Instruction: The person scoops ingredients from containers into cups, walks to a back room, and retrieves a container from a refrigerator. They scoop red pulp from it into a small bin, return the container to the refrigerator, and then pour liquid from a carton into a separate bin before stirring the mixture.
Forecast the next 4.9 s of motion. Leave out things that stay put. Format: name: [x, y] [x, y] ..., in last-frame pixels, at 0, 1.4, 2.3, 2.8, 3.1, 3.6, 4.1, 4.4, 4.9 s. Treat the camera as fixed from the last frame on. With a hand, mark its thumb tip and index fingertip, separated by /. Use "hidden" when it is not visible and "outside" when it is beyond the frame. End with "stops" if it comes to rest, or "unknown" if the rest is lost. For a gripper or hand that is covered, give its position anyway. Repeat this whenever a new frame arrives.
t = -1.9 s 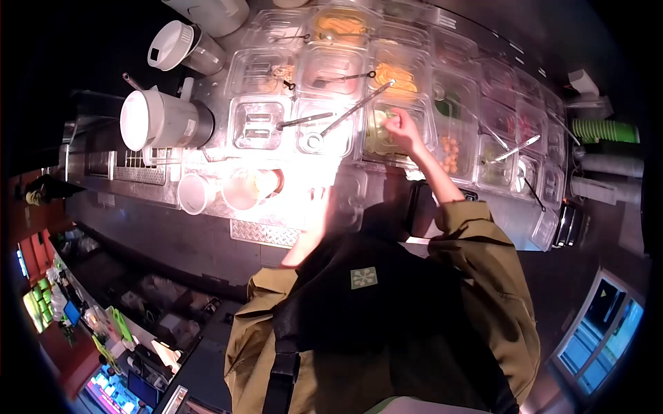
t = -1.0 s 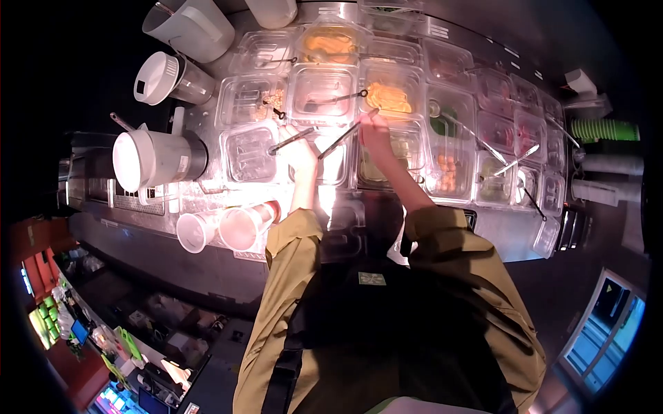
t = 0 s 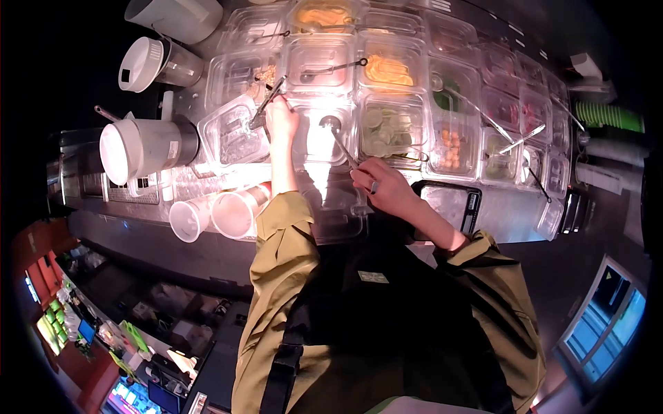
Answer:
long metal ladle: [348, 157] [440, 198] [164, 236] [182, 294] [179, 301] [253, 277] [293, 259] stops
clear square bin with whitish contents: [323, 132] [307, 204] [123, 254] [132, 260] [127, 264] [124, 273] [163, 278] [161, 281] [163, 271]
metal tongs: [268, 100] hidden [281, 105] stops
left hand: [294, 108]/[284, 99] [262, 163]/[251, 150] [93, 266]/[95, 261] [99, 267]/[102, 260] [94, 269]/[97, 261] [84, 282]/[83, 277] [141, 291]/[130, 288] [161, 304]/[151, 304] [162, 302]/[152, 307]
right hand: [359, 184]/[357, 179] [532, 189]/[501, 190] [202, 253]/[194, 246] [206, 330]/[196, 331] [210, 347]/[202, 346] [328, 330]/[310, 313] [371, 290]/[347, 281] stops

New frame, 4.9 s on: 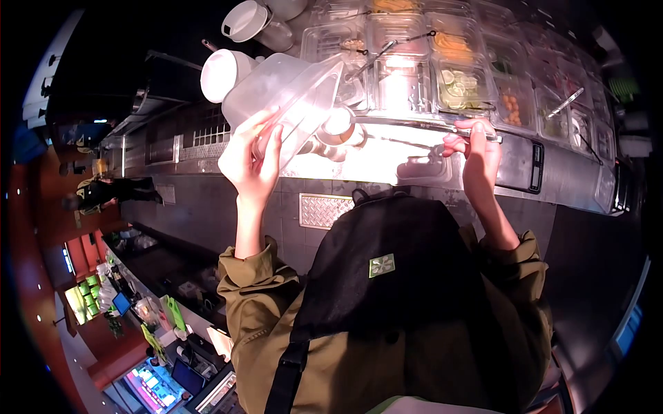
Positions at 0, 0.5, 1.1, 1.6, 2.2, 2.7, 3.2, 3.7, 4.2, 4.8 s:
long metal ladle: [409, 124] [410, 123] [380, 161] [468, 90] [496, 161] [486, 161] [506, 156] [499, 153] [499, 153] hidden
clear square bin with whitish contents: [285, 107] [293, 107] [227, 137] [253, 125] [466, 159] [462, 159] [479, 153] [475, 144] [475, 144] hidden
plastic cup with yellow fruit: [286, 140] [286, 140] [286, 140] [286, 140] [286, 140] [286, 140] [276, 145] [265, 149] [254, 154] [148, 235]
plastic cup with red fruit: [341, 128] [341, 128] [341, 128] [341, 128] [341, 128] [341, 128] [334, 128] [327, 127] [320, 127] [181, 199]
clear plastic lid: [427, 162] [427, 162] [427, 162] [427, 162] [427, 162] [427, 162] [407, 155] [382, 155] hidden hidden
left hand: [275, 127]/[266, 119] [299, 153]/[293, 149] [173, 163]/[177, 161] [185, 143]/[190, 137] [428, 127]/[427, 126] [365, 176]/[362, 172] [399, 172]/[403, 153] [317, 167]/[298, 170] [275, 153]/[253, 144] [159, 236]/[151, 229]
right hand: [479, 123]/[458, 127] [475, 126]/[456, 129] [407, 203]/[409, 202] [573, 147]/[554, 135] [526, 163]/[517, 150] [485, 156]/[484, 149] [502, 147]/[501, 141] [503, 181]/[503, 179] [324, 141]/[319, 113] [193, 208]/[190, 192]

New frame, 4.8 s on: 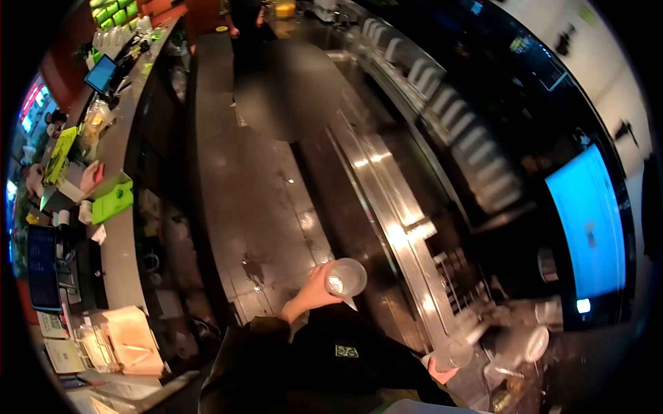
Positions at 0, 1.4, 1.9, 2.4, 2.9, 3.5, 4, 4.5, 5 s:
plastic cup with yellow fruit: [344, 279] [275, 2] [282, 0] [281, 6] hidden hidden hidden hidden hidden
plastic cup with red fruit: [452, 355] [289, 5] [294, 4] [291, 7] hidden hidden hidden hidden hidden
left hand: [344, 299]/[339, 264] [279, 12]/[274, 10] [285, 9]/[280, 8] [284, 23]/[286, 24] [290, 56]/[300, 59] [302, 232]/[326, 252] [416, 386]/[431, 378] outside outside
right hand: [432, 359]/[459, 360] [285, 10]/[294, 8] [290, 13]/[300, 10] [291, 29]/[282, 32] [258, 90]/[266, 89] [201, 251]/[203, 256] outside outside outside

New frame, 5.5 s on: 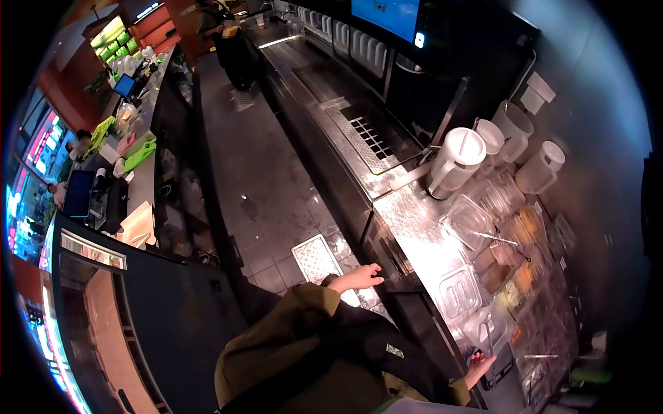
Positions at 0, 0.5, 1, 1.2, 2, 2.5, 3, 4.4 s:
long metal ladle: hidden hidden [488, 345] [490, 347] [499, 338] [500, 336] [500, 337] [494, 342]
clear plastic lid: hidden hidden [517, 243] [517, 243] [519, 241] [527, 224] [538, 207] [494, 204]
left hand: [381, 281]/[378, 270] [420, 283]/[423, 269] [449, 284]/[447, 277] [449, 274]/[447, 268] [517, 240]/[519, 238] [537, 227]/[536, 229] [548, 206]/[548, 209] [516, 234]/[515, 233]
right hand: [497, 355]/[485, 356] [506, 349]/[498, 349] [494, 353]/[491, 355] stops

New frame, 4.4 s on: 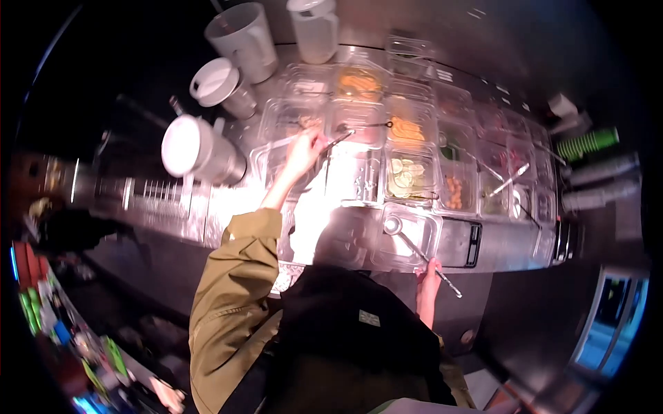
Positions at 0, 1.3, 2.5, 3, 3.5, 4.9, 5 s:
clear bin of red pulp: [357, 126] [357, 126] [358, 116] [356, 101] [351, 88] [319, 185] [308, 208]
black long-handled spoon: [368, 126] [368, 126] [384, 114] [385, 108] [379, 110] [324, 175] [321, 189]
left hand: [323, 141]/[322, 141] [302, 147]/[303, 145] [350, 93]/[350, 89] [350, 78]/[348, 74] [343, 77]/[344, 71] [269, 197]/[263, 200] [261, 221]/[254, 222]
right hand: [433, 260]/[429, 261] [378, 79]/[377, 76] [406, 126]/[396, 113] [402, 120]/[395, 106] [390, 111]/[386, 108] [343, 173]/[338, 167] [341, 192]/[333, 185]

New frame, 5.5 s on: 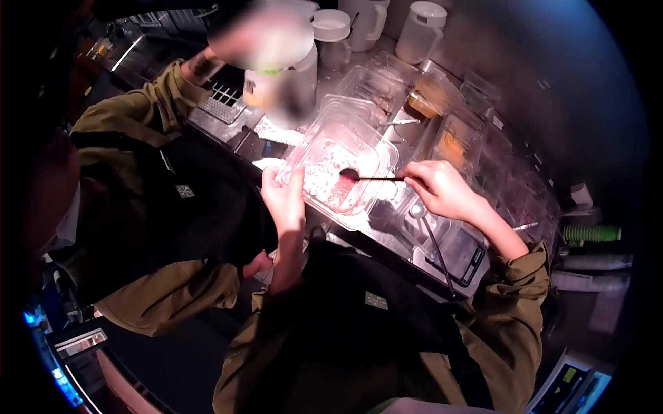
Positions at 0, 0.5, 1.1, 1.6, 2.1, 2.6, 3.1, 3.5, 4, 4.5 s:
clear bin of red pulp: [340, 166] [308, 155] [318, 152] [318, 156] [313, 175] [315, 173] [316, 173] [312, 174] stops
black long-handled spoon: [381, 178] [345, 173] [343, 175] [343, 173] [352, 133] [356, 135] [359, 136] [362, 133] [358, 134] [289, 114]
left hand: [299, 162]/[289, 166] [273, 155]/[268, 161] [284, 158]/[276, 163] [275, 170]/[270, 176] [269, 182]/[266, 188] [272, 183]/[270, 186] [273, 179]/[269, 185] [271, 181]/[268, 187] stops
right hand: [412, 181]/[407, 177] [386, 158]/[379, 164] [374, 166]/[369, 168] [391, 160]/[383, 165] [411, 128]/[398, 129] unknown

